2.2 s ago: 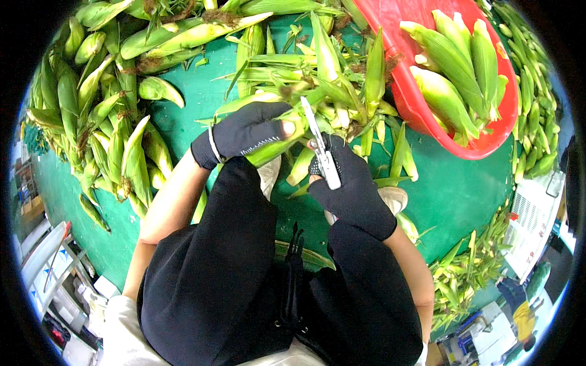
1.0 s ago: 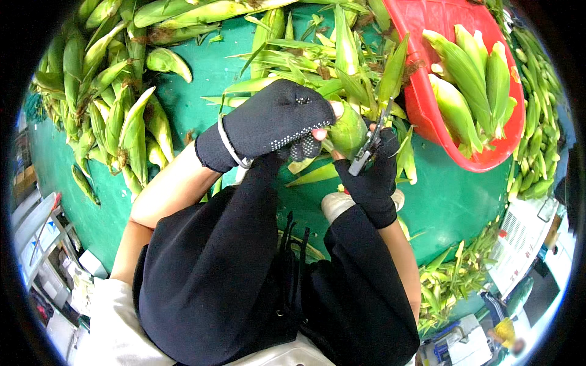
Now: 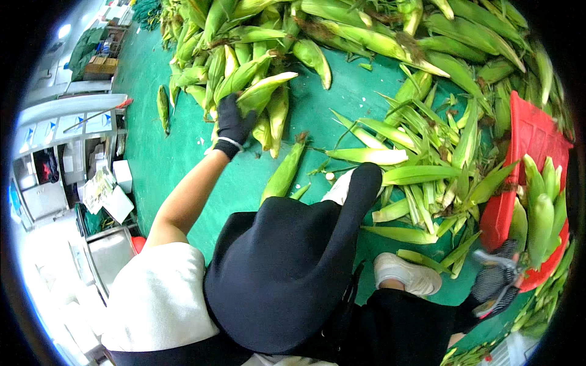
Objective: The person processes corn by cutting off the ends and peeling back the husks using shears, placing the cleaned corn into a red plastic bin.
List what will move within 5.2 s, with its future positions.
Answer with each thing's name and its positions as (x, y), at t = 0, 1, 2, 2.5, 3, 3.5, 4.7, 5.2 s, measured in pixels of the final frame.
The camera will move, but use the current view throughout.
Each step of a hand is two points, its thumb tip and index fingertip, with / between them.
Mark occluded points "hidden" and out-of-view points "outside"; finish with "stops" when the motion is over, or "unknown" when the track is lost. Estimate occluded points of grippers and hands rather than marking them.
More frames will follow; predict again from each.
red-handled metal shears: (502, 274) (414, 217) (417, 226) (401, 241) (414, 219) (435, 225) (420, 224) (425, 226)
green ear of corn: (540, 229) (528, 201) stops
green ear of corn: (262, 93) (285, 143) (387, 161) (393, 182) (369, 155) (396, 150) (391, 131) (379, 126)
left hand: (257, 114)/(243, 98) (316, 141)/(318, 135) (341, 165)/(341, 143) (351, 183)/(363, 154) (348, 52)/(364, 102) (404, 102)/(416, 112) (379, 111)/(378, 105) (367, 89)/(382, 99)
right hand: (457, 244)/(464, 221) (403, 221)/(410, 208) (401, 228)/(407, 215) (402, 228)/(406, 216) (389, 233)/(413, 204) (420, 226)/(426, 203) (405, 224)/(420, 201) (408, 233)/(422, 206)

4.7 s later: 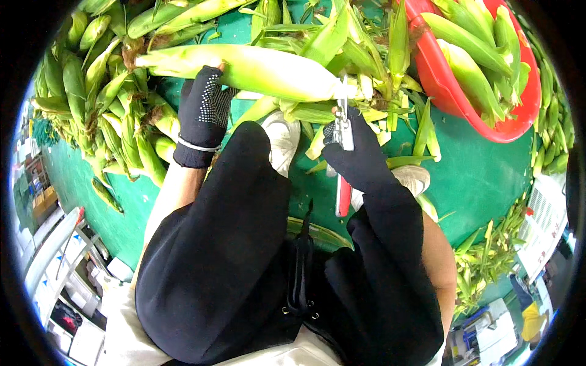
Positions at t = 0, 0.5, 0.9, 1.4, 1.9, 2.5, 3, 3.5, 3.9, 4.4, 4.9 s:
red-handled metal shears: (344, 135) (350, 133) (323, 132) (335, 128) (360, 123) (363, 140) (456, 131) (390, 132) (369, 136) (313, 137) (332, 116)
green ear of corn: (256, 71) (244, 75) (286, 90) (292, 109) (341, 112) (362, 96) (506, 60) (504, 50) stops
green ear of corn: hidden hidden hidden hidden hidden hidden (157, 19) (144, 25) (188, 85) (232, 108) (250, 132)
left hand: (215, 69)/(215, 63) (195, 59)/(217, 54) (294, 105)/(283, 77) (290, 78)/(292, 67) (321, 93)/(312, 116) (336, 139)/(330, 138) (178, 24)/(174, 30) (156, 10)/(156, 16) (181, 77)/(192, 76) (208, 144)/(201, 101) (214, 153)/(236, 97)
right hand: (326, 146)/(328, 113) (336, 152)/(333, 116) (321, 151)/(325, 103) (312, 154)/(326, 108) (326, 138)/(355, 102) (330, 148)/(340, 93) (454, 131)/(436, 94) (382, 140)/(378, 113) (361, 145)/(358, 118) (301, 164)/(302, 114) (312, 142)/(310, 104)

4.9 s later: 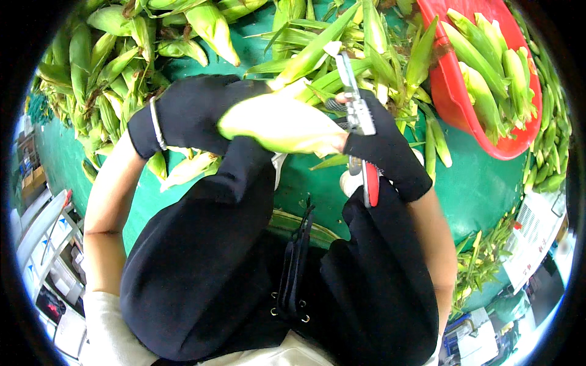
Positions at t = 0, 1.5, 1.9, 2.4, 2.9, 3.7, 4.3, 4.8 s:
red-handled metal shears: (360, 119) (352, 82) (364, 74) (417, 95) (397, 106) (339, 103) (363, 101) (328, 110)
green ear of corn: (279, 124) (300, 108) (312, 121) (373, 74) (469, 1) stops
green ear of corn: hidden hidden hidden (176, 7) (216, 24) (207, 38) (241, 44) (300, 68)
left hand: (234, 142)/(267, 86) (312, 57)/(316, 57) (310, 75)/(317, 68) (177, 23)/(168, 9) (189, 18)/(210, 16) (233, 41)/(233, 32) (179, 28)/(228, 13) (296, 71)/(279, 58)
right hand: (339, 142)/(338, 105) (331, 106)/(343, 73) (346, 92)/(349, 61) (399, 98)/(398, 73) (374, 129)/(386, 82) (321, 137)/(330, 92) (357, 104)/(351, 82) (322, 130)/(331, 91)

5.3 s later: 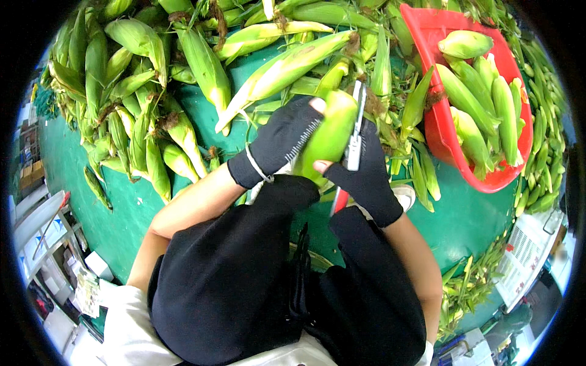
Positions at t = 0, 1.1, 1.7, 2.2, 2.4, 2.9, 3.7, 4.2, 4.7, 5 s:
red-handled metal shears: (353, 142) (461, 160) (322, 150) (318, 159) (337, 158) (335, 158) (359, 150) (333, 161) (331, 148) (345, 136)
green ear of corn: (327, 137) (464, 115) (471, 67) stops
large green ear of corn: (284, 71) (295, 62) (206, 45) (226, 95) (239, 86) (262, 88) (255, 98) (269, 153) (282, 125) (311, 150)
left hand: (312, 113)/(314, 98) (282, 71)/(268, 56) (201, 40)/(204, 33) (220, 103)/(218, 86) (196, 91)/(213, 73) (198, 77)/(229, 68) (188, 66)/(217, 56) (295, 126)/(295, 116) (282, 95)/(298, 83) (330, 127)/(322, 104)
right hand: (320, 168)/(343, 121) (453, 161)/(450, 135) (313, 171)/(313, 149) (317, 151)/(306, 148) (332, 159)/(321, 138) (320, 171)/(324, 145) (356, 155)/(344, 137) (328, 179)/(331, 140) (323, 172)/(339, 131) (340, 151)/(361, 119)

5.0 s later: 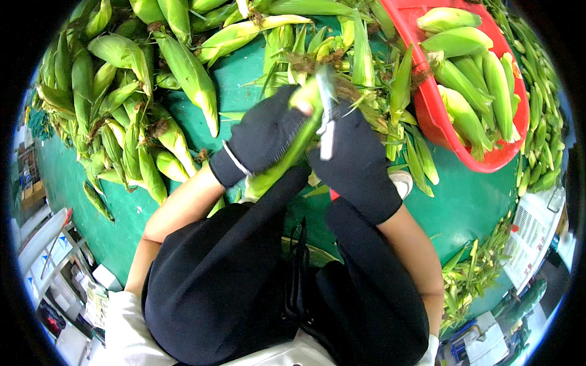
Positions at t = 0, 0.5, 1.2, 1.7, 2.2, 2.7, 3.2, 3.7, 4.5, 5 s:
red-handled metal shears: (327, 124) (328, 126) (353, 129) (350, 151) (439, 151) (293, 145) (313, 154) (309, 147) (320, 135) (344, 104)
large green ear of corn: (291, 142) (295, 130) (323, 111) (344, 103) (499, 92) (490, 95) stops
long green ear of corn: (190, 75) (190, 75) (190, 75) (190, 75) (188, 77) (179, 67) (224, 98) (236, 102) (250, 144) (293, 133)
left hand: (307, 115)/(299, 93) (304, 99)/(295, 80) (304, 91)/(291, 139) (329, 135)/(314, 149) (186, 58)/(169, 66) (150, 67)/(156, 64) (165, 101)/(181, 93) (209, 75)/(233, 71) (275, 125)/(284, 114) (292, 102)/(301, 89)
right hand: (323, 140)/(341, 104) (323, 142)/(341, 105) (313, 143)/(354, 98) (314, 154)/(344, 105) (459, 150)/(435, 110) (287, 161)/(279, 136) (305, 139)/(302, 129) (299, 174)/(299, 125) (310, 158)/(316, 113) (328, 122)/(344, 86)

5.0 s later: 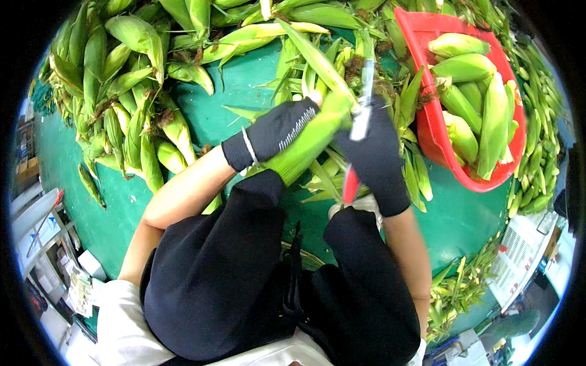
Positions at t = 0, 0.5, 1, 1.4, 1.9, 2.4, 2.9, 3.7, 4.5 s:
red-handled metal shears: (361, 119) (387, 144) (389, 155) (359, 163) (324, 153) (370, 143) (321, 140) (374, 114) (386, 133)
long green ear of corn: (309, 139) (357, 114) (444, 81) stops
slender yellow-green ear of corn: (245, 39) (254, 33) (261, 44) (245, 101) (242, 130) (251, 114) (271, 132) (321, 134) (306, 153)
left hand: (311, 110)/(320, 98) (245, 52)/(240, 33) (233, 68)/(228, 43) (232, 112)/(237, 125) (199, 155)/(191, 143) (200, 132)/(204, 137) (256, 128)/(257, 58) (335, 148)/(328, 115) (290, 103)/(294, 83)
right hand: (343, 133)/(363, 102) (381, 140)/(384, 120) (382, 160)/(384, 135) (348, 176)/(348, 147) (309, 166)/(312, 146) (363, 138)/(358, 121) (304, 174)/(325, 120) (350, 121)/(368, 104) (359, 143)/(375, 115)

